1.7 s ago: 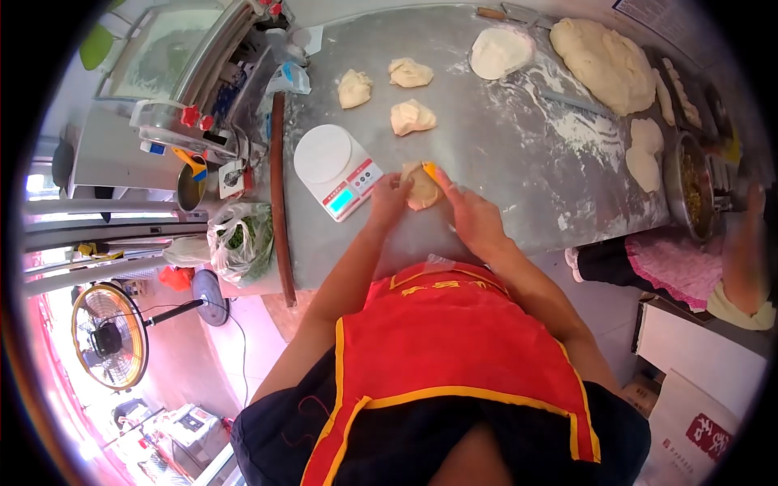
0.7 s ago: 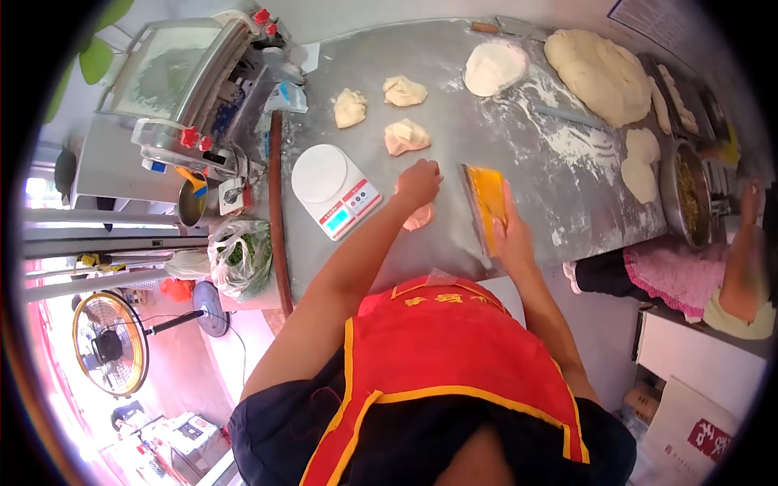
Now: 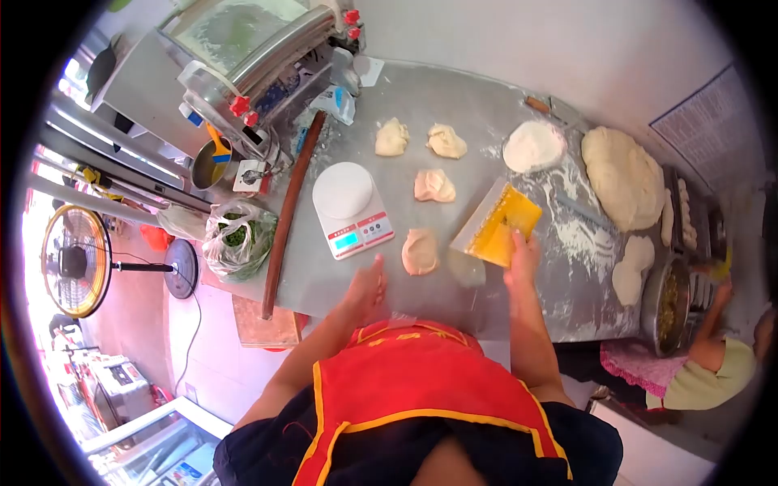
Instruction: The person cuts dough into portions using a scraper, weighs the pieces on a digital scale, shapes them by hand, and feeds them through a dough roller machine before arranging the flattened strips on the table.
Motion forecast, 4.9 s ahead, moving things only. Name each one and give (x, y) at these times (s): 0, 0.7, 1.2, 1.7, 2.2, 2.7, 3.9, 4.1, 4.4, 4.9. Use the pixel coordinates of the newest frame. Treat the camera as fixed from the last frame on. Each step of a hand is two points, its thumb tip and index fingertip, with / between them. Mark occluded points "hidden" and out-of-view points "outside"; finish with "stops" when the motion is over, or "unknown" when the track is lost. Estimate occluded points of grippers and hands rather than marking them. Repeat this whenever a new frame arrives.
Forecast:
yellow dough scraper: (498, 224) (450, 87) stops
white digital scale: (350, 209) (350, 209) (350, 209) (350, 209) (350, 209) (357, 206) (420, 73) stops
dough portion: (434, 186) (434, 186) (434, 186) (434, 186) (434, 186) (434, 186) (434, 186) (429, 185) (401, 208) (398, 209)
small dough scrap: hidden (379, 245) hidden hidden hidden (488, 142) stops
left hand: (378, 256)/(383, 283) (371, 214)/(383, 207) (406, 190)/(430, 187) (408, 193)/(433, 190) (343, 217)/(349, 213) (340, 239)/(345, 242) (354, 203)/(338, 188) (355, 204)/(340, 188) unknown
right hand: (511, 232)/(517, 221) (403, 134)/(399, 130) (394, 202)/(401, 169) (413, 200)/(416, 173) (454, 132)/(456, 125) (382, 213)/(381, 211) (438, 169)/(445, 151) (427, 198)/(437, 167) (426, 201)/(438, 174) (463, 216)/(474, 193)

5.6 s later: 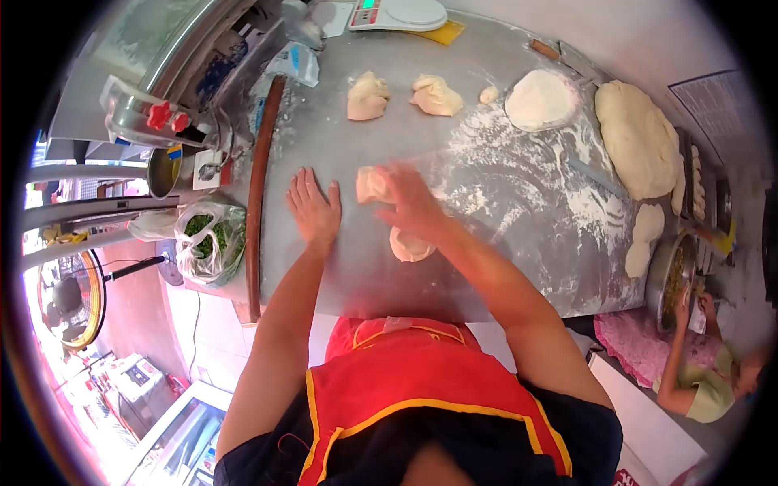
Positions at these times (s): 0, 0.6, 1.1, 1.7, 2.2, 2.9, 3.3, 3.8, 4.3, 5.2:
dough portion: (376, 185) (446, 202) (447, 182) (461, 184) (468, 181) (475, 169) (468, 166) (466, 164) (338, 154) (334, 154)
dough portion: (436, 95) (436, 95) (436, 95) (436, 95) (436, 95) (436, 95) (436, 95) (436, 95) (428, 94) (450, 173)
left hand: (333, 185)/(309, 169) (333, 185)/(307, 170) (332, 185)/(307, 170) (461, 193)/(469, 164) (469, 159)/(471, 139) (452, 185)/(459, 160) (466, 168)/(473, 140) (455, 158)/(445, 146) (316, 154)/(307, 138) (454, 164)/(450, 152)
right hand: (383, 205)/(387, 165) (437, 214)/(450, 186) (445, 189)/(456, 163) (464, 177)/(477, 160) (478, 160)/(490, 143) (491, 193)/(497, 176) (463, 161)/(480, 139) (476, 158)/(481, 155) (430, 112)/(438, 80) (457, 155)/(461, 136)

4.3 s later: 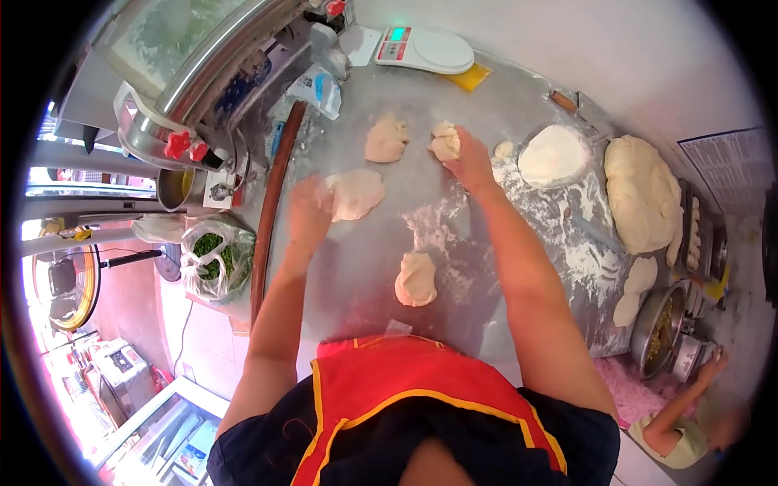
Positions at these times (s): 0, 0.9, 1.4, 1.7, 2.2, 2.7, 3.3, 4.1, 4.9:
dough portion: (446, 142) (458, 226) (459, 216) (463, 217) (431, 220) (433, 221) (433, 208) (461, 143) (461, 143)
dough portion: (387, 139) (387, 139) (387, 139) (387, 139) (387, 139) (387, 139) (387, 139) (460, 215) (478, 217)
left hand: (332, 194)/(324, 176) (464, 219)/(461, 205) (452, 232)/(442, 201) (451, 235)/(451, 198) (420, 216)/(425, 208) (440, 214)/(439, 194) (419, 169)/(414, 159) (445, 225)/(453, 199) (478, 207)/(481, 185)
right hand: (447, 163)/(459, 131) (468, 211)/(474, 193) (468, 199)/(478, 182) (469, 220)/(485, 198) (453, 241)/(451, 224) (442, 213)/(448, 195) (452, 201)/(461, 185) (500, 222)/(504, 209) (489, 200)/(499, 185)

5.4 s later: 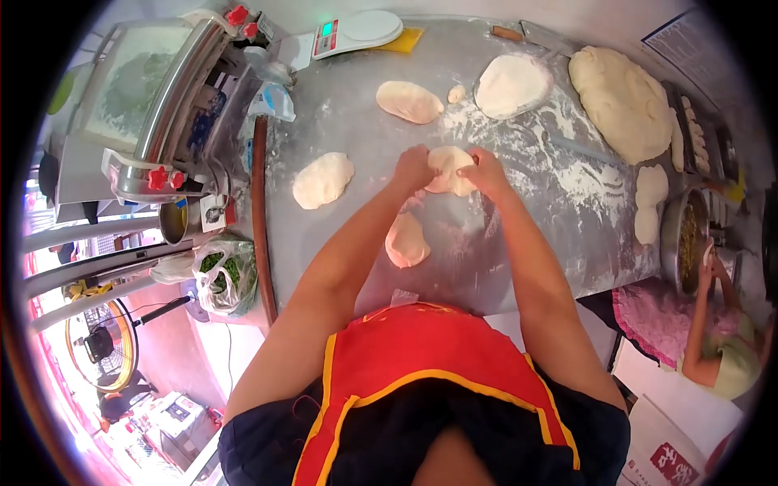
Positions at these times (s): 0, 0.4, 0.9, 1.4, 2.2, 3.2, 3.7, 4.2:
dough portion: (406, 241) (406, 241) (406, 241) (406, 241) (441, 218) (442, 203) (506, 190) (436, 210)
dough portion: (450, 170) (413, 189) (413, 179) (390, 141) (382, 118) stops
left hand: (434, 167)/(428, 156) (394, 201)/(399, 180) (408, 181)/(408, 154) (361, 155)/(353, 147) (440, 246)/(453, 227) (426, 202)/(421, 188) (466, 209)/(469, 188) (431, 214)/(427, 185)
right hand: (462, 170)/(467, 155) (431, 211)/(432, 187) (411, 186)/(420, 155) (426, 171)/(436, 161) (474, 226)/(480, 209) (456, 206)/(466, 191) (524, 198)/(531, 180) (422, 210)/(432, 183)

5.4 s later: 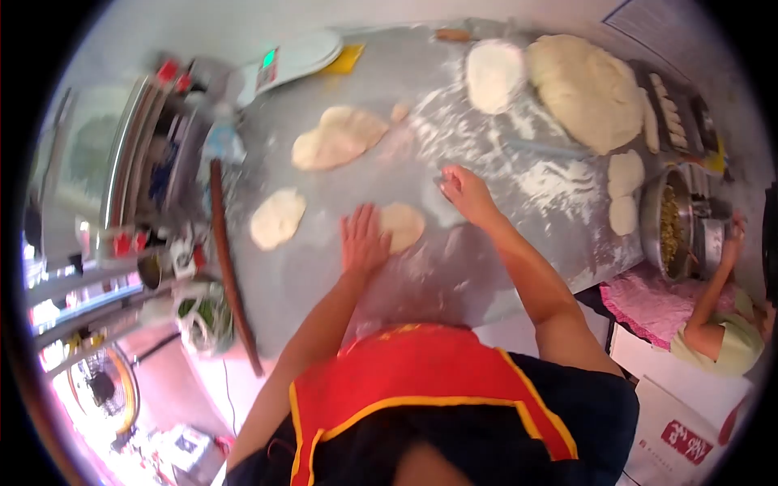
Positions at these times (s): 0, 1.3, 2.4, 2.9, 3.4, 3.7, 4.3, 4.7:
dough portion: (394, 227) (69, 191) (73, 210) (71, 221) (72, 220) (98, 177) (138, 224) (153, 204)
left hand: (387, 233)/(374, 208) (80, 175)/(79, 163) (95, 187)/(96, 180) (90, 193)/(92, 186) (90, 188)/(92, 183) stops
right hand: (443, 184)/(449, 168) (146, 294)/(135, 273) (185, 191)/(189, 188) (180, 121)/(180, 119) (166, 170)/(165, 136) (183, 138)/(188, 133) (187, 149)/(185, 154) (230, 130)/(229, 129)

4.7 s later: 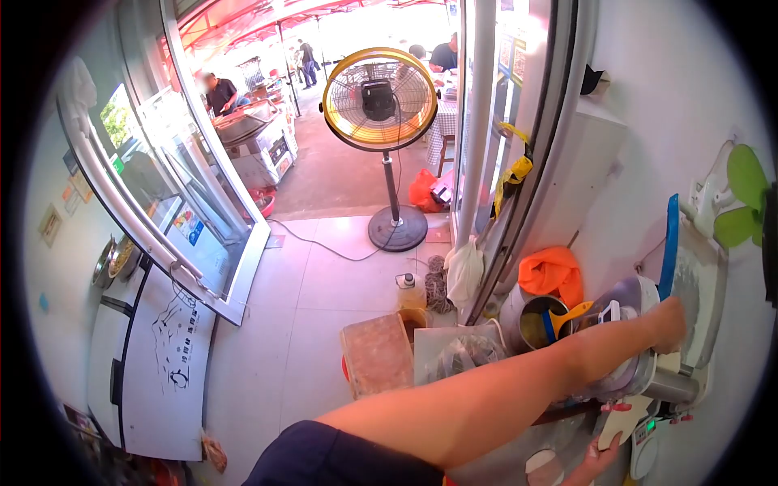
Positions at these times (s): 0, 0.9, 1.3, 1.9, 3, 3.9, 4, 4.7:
dough portion: (621, 422) (625, 446) (617, 458) outside outside stops
dough portion: (543, 468) (543, 468) (543, 468) (543, 468) (542, 469) (687, 311) (682, 335) (679, 353)
left hand: (674, 348)/(669, 338) (626, 431)/(631, 433) (637, 396)/(651, 400) (609, 457)/(609, 463) (533, 457)/(530, 453) (677, 318)/(682, 308) (674, 338)/(680, 329) (671, 359)/(674, 347)
right hand: (621, 435)/(620, 427) (616, 479)/(619, 469) outside/(602, 484) outside (548, 475)/(555, 479) (620, 464)/(626, 457) (619, 462)/(624, 456) (651, 405)/(639, 385)

